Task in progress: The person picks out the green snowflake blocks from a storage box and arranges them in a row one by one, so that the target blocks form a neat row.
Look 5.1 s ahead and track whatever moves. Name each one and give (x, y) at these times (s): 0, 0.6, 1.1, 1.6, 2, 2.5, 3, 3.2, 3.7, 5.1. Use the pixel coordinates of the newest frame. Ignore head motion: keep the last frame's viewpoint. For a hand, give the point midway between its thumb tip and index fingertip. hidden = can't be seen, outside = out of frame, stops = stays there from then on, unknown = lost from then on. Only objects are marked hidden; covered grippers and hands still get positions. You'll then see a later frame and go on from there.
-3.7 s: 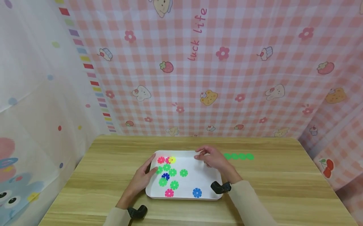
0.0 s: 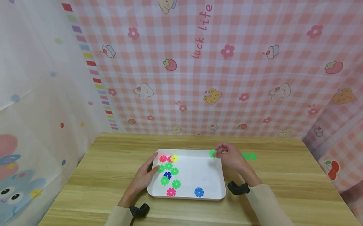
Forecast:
green snowflake block: (213, 154) (241, 150) (261, 153) (264, 156) stops
right hand: (212, 150) (239, 147) (257, 150) (260, 154) (260, 154) (260, 155) (260, 153) (255, 151) (224, 146) (176, 179)

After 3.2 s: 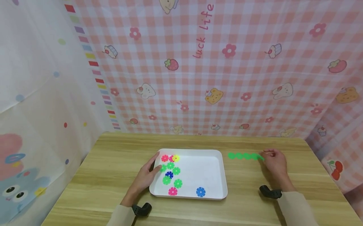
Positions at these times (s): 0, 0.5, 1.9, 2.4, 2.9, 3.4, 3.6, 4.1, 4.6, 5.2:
green snowflake block: (178, 183) (178, 183) (178, 183) (177, 183) (177, 184) (179, 182) (179, 182) (181, 175) (196, 162) (230, 151)
right hand: (257, 150) (226, 146) (177, 178) (177, 179) (177, 181) (178, 180) (178, 179) (181, 172) (195, 160) (228, 148)

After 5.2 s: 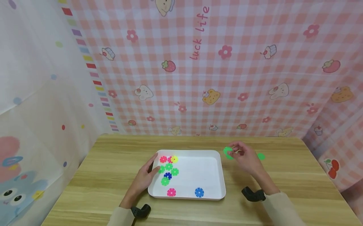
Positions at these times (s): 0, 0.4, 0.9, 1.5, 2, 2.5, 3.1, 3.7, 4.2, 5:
green snowflake block: (227, 151) (250, 148) (268, 151) (269, 155) stops
right hand: (226, 148) (246, 144) (263, 147) (265, 152) (266, 153) (266, 153) (259, 149) (221, 146) (184, 161) (166, 177)

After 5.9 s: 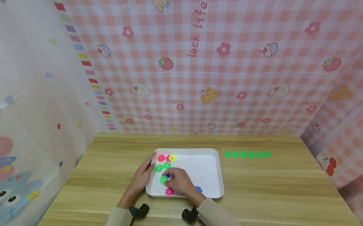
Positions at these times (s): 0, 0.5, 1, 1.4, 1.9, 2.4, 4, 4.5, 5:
green snowflake block: (163, 180) (164, 180) (164, 181) (169, 177) (181, 170) (194, 161) (273, 150) (278, 153) (276, 153)
right hand: (164, 176) (165, 177) (165, 177) (169, 173) (180, 165) (194, 158) (269, 147) (274, 150) (273, 151)

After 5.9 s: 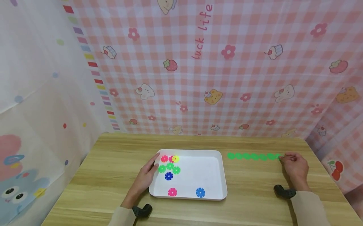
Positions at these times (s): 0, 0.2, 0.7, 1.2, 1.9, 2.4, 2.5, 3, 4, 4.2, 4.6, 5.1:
right hand: (278, 154) (278, 155) (266, 149) (232, 144) (188, 157) (177, 165) (176, 165) (175, 166) (177, 168) (177, 168) (177, 167) (182, 161)

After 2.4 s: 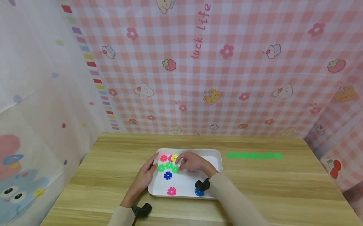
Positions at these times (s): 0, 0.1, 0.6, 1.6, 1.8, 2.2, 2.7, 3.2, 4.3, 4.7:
green snowflake block: (175, 169) (175, 169) (175, 170) (177, 170) (177, 170) (177, 169) (181, 166) (193, 157) (238, 151) (260, 151)
right hand: (176, 164) (175, 165) (174, 166) (176, 168) (176, 168) (176, 167) (181, 160) (192, 154) (236, 147) (256, 146)

